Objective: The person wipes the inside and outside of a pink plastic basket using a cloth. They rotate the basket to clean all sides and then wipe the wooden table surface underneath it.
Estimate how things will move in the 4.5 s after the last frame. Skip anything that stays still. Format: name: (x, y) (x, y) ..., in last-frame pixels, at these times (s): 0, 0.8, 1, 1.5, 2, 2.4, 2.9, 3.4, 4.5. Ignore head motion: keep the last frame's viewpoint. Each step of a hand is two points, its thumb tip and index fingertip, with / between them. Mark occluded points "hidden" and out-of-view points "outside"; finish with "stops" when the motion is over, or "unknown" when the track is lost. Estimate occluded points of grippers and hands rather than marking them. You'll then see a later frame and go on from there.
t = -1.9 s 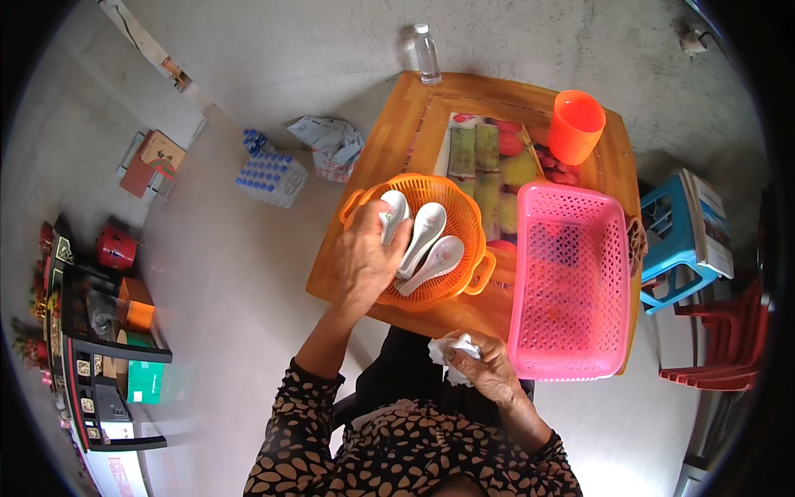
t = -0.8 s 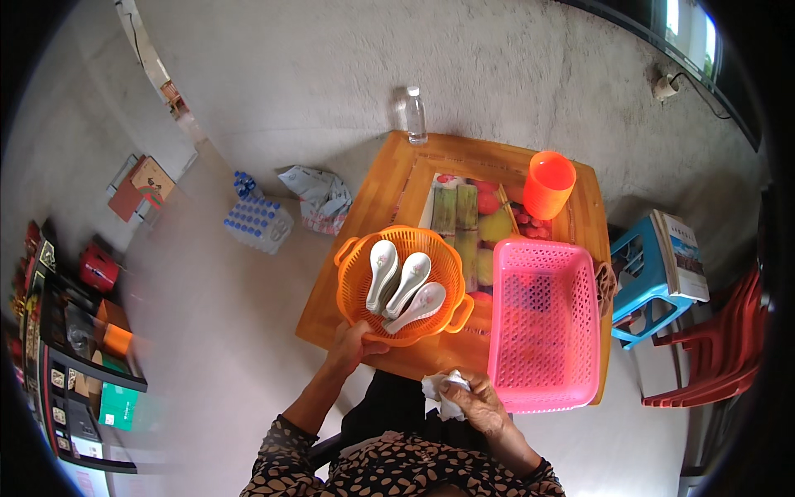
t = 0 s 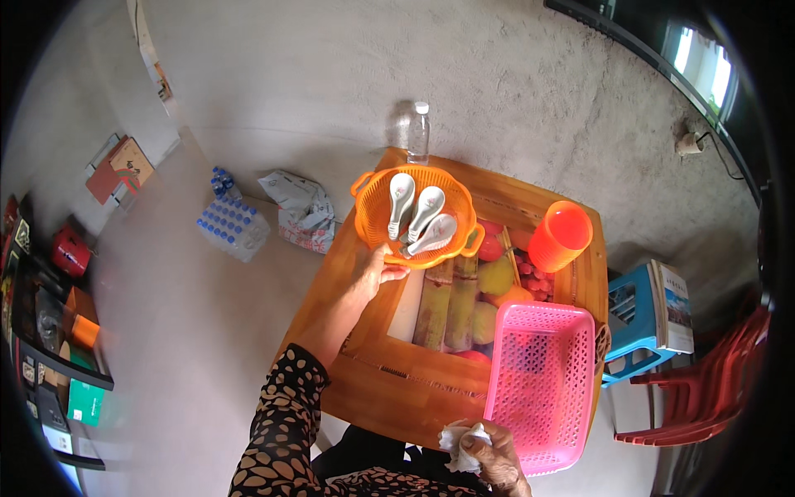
orange colander with white spoons: (415, 216) (427, 206) stops
pink plastic basket: (540, 385) (540, 385) (540, 385) (540, 385) (522, 388) (506, 349) (470, 307) (443, 320) (448, 313)
crumpled white tissue: (463, 446) (469, 439) (493, 449) (564, 447) (569, 438) (545, 432) (601, 422) (623, 326) (586, 285)
brown cloth: (601, 344) (601, 344) (601, 344) (601, 344) (601, 344) (601, 344) (601, 344) (601, 344) (602, 408)
left hand: (389, 242)/(400, 251) (380, 233)/(379, 247) (374, 247)/(348, 240) (438, 325)/(433, 310) (488, 411)/(488, 381) (457, 384)/(452, 346) (419, 358)/(403, 308) (377, 351)/(379, 313) (402, 376)/(381, 326)
right hand: (464, 438)/(452, 431) (475, 438)/(461, 420) (497, 442)/(485, 427) (568, 450)/(562, 434) (560, 437)/(569, 426) (548, 426)/(543, 417) (598, 433)/(608, 422) (621, 335)/(637, 319) (607, 405)/(626, 386)

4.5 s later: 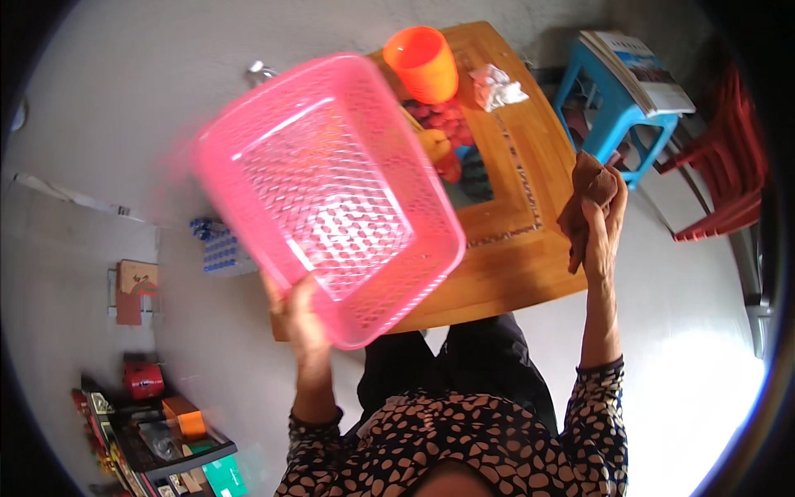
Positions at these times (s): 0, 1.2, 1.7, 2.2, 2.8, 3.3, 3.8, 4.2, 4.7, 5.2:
pink plastic basket: (329, 201) (412, 227) (409, 220) (412, 232) (424, 237) (425, 236) (429, 235) (415, 221) (404, 214) (386, 199)
brown cloth: (585, 206) (410, 155) (422, 259) (420, 187) (377, 187) (412, 272) (376, 214) (348, 230) (333, 230) (405, 257)
left hand: (308, 275)/(277, 246) (388, 298)/(368, 261) (384, 295)/(364, 260) (377, 293)/(362, 255) (364, 261)/(386, 248) (359, 258)/(377, 238) (364, 265)/(388, 243) (341, 278)/(366, 241) (326, 289)/(355, 226) (366, 260)/(342, 234)
right hand: (590, 199)/(608, 167) (412, 173)/(413, 144) (441, 282)/(422, 262) (439, 213)/(433, 178) (393, 198)/(378, 173) (419, 280)/(403, 276) (380, 208)/(375, 172) (358, 241)/(340, 210) (360, 238)/(320, 210) (432, 276)/(412, 259)

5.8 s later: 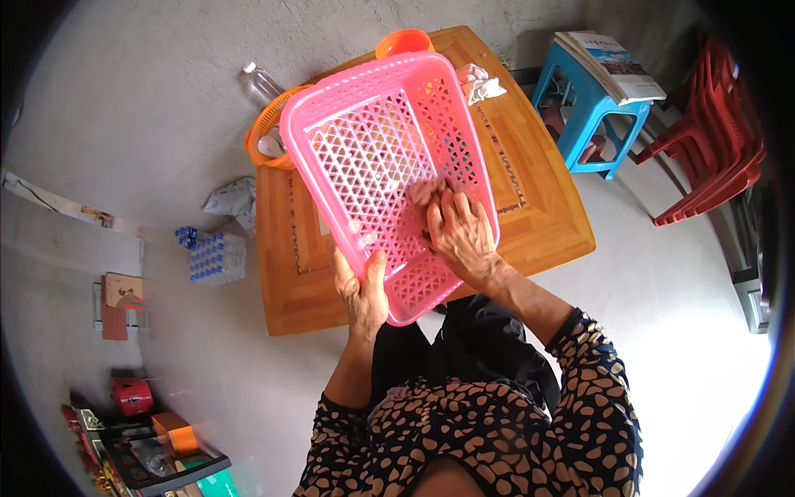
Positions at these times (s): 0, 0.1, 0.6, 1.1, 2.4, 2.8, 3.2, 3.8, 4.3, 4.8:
pink plastic basket: (389, 180) (387, 181) (386, 186) (388, 187) (391, 193) (397, 207) (414, 212) (417, 230) (440, 239) (439, 240)
brown cloth: (434, 199) (438, 211) (391, 299) (441, 250) (399, 306) (443, 204) (450, 202) (457, 168) (446, 215) (431, 236)
left hand: (376, 251)/(344, 223) (374, 253)/(341, 225) (371, 265)/(344, 238) (375, 269)/(344, 238) (365, 268)/(347, 241) (366, 263)/(353, 234) (375, 254)/(360, 226) (368, 256)/(358, 230) (384, 249)/(391, 243) (368, 242)/(385, 234)
right hand: (440, 227)/(436, 200) (441, 241)/(444, 228) (386, 302)/(397, 279) (435, 272)/(442, 245) (401, 330)/(392, 305) (453, 224)/(441, 193) (465, 226)/(455, 197) (464, 179)/(454, 157) (437, 203)/(435, 171) (426, 273)/(400, 247)

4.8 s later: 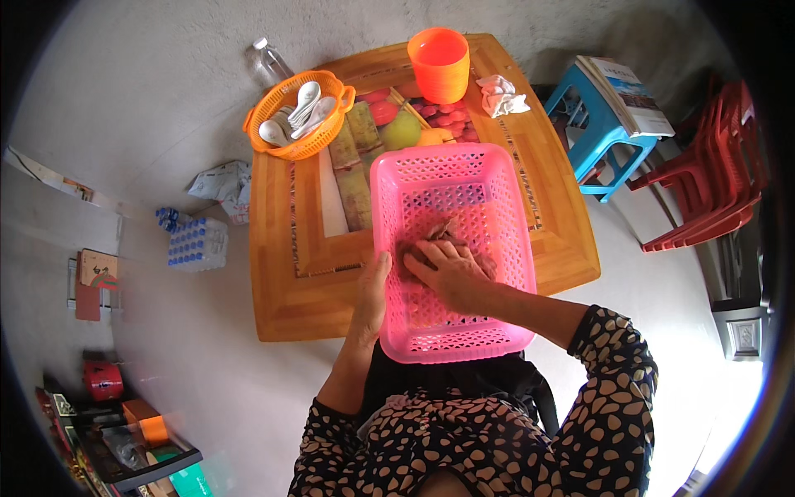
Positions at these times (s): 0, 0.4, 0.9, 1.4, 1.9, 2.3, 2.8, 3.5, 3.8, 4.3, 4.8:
pink plastic basket: (452, 253) (438, 252) (452, 261) (458, 269) (431, 242) (420, 238) (412, 178) (400, 198) (402, 204) (406, 218) (408, 232)
brown cloth: (442, 248) (456, 323) (386, 162) (499, 187) (505, 205) (495, 202) (420, 265) (402, 221) (397, 258) (421, 185) (496, 177)
left hand: (379, 250)/(395, 242) (374, 255)/(385, 249) (396, 273)/(389, 243) (400, 274)/(389, 240) (368, 246)/(366, 229) (485, 325)/(475, 278) (410, 305)/(403, 274) (392, 303)/(381, 263) (392, 308)/(380, 267) (396, 321)/(380, 276) (409, 342)/(407, 306)
right hand: (434, 285)/(409, 257) (453, 321)/(431, 307) (396, 183)/(380, 142) (513, 185)/(520, 169) (493, 214)/(512, 205) (481, 214)/(498, 214) (408, 300)/(424, 249) (410, 251)/(410, 216) (402, 273)/(411, 243) (442, 212)/(428, 183) (510, 190)/(514, 169)

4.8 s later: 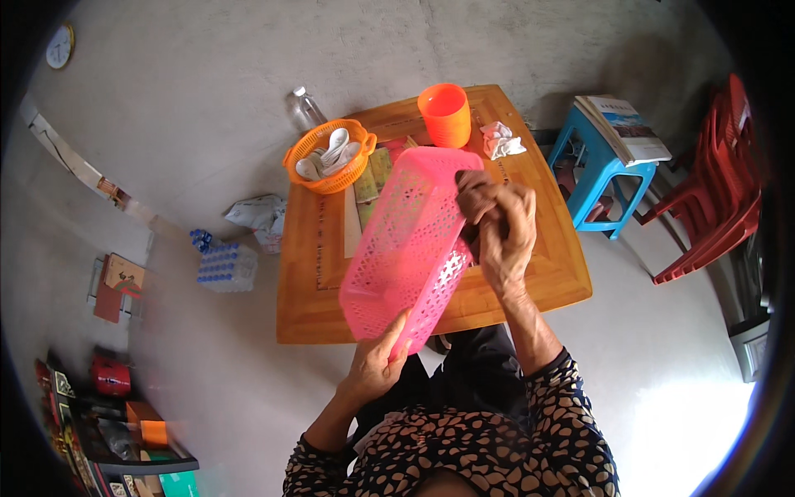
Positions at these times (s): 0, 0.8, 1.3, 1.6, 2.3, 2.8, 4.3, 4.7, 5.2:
pink plastic basket: (411, 248) (396, 281) (401, 285) (402, 285) (403, 290) (410, 277) (413, 262) (419, 260) (421, 261)
brown cloth: (475, 199) (490, 277) (469, 240) (460, 216) (451, 202) (484, 224) (487, 278) (476, 251) (458, 186)
left hand: (408, 343)/(407, 309) (430, 332)/(441, 309) (429, 343)/(440, 326) (427, 346)/(439, 326) (438, 345)/(440, 336) (422, 339)/(441, 323) (432, 340)/(432, 334) (434, 348)/(436, 339) (437, 350)/(439, 340)
right hand: (488, 209)/(487, 191) (482, 278)/(490, 269) (465, 251)/(461, 238) (460, 223)/(455, 210) (452, 207)/(446, 194) (487, 233)/(483, 217) (481, 302)/(488, 283) (470, 269)/(470, 251) (460, 203)/(467, 190)

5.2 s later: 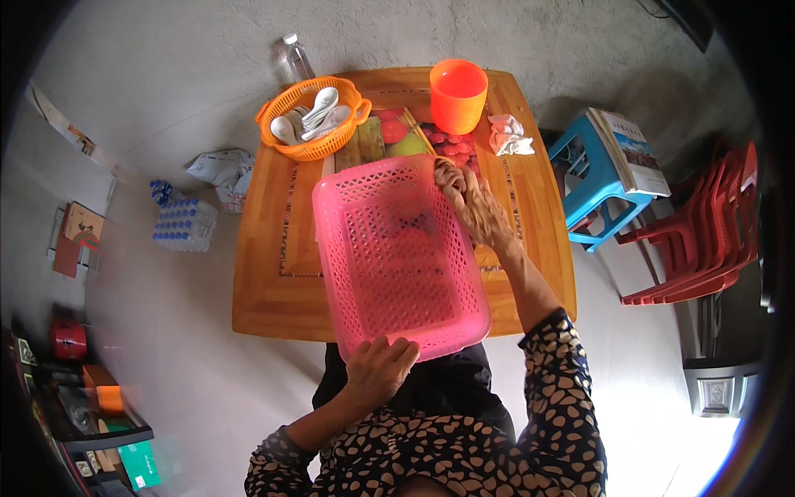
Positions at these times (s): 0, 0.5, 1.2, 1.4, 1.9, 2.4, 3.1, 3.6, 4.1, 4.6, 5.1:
brown cloth: (448, 176) (462, 257) (448, 195) (515, 193) (457, 231) (426, 165) (457, 215) (369, 158) (381, 162) (376, 212) (384, 303)
left hand: (408, 358)/(411, 349) (403, 358)/(409, 347) (405, 356)/(408, 349) (403, 356)/(406, 349) (404, 358)/(410, 346) (405, 360)/(408, 349) (411, 355)/(410, 347) (415, 364)/(418, 352) (413, 362)/(417, 350) (410, 357)/(411, 349) (409, 340)/(402, 328)
right hand: (449, 196)/(457, 181) (466, 281)/(480, 222) (464, 186)/(461, 174) (519, 193)/(513, 176) (447, 250)/(441, 233) (419, 178)/(413, 168) (461, 226)/(456, 213) (366, 177)/(357, 166) (396, 174)/(380, 148) (398, 212)/(386, 190) (399, 332)/(381, 326)

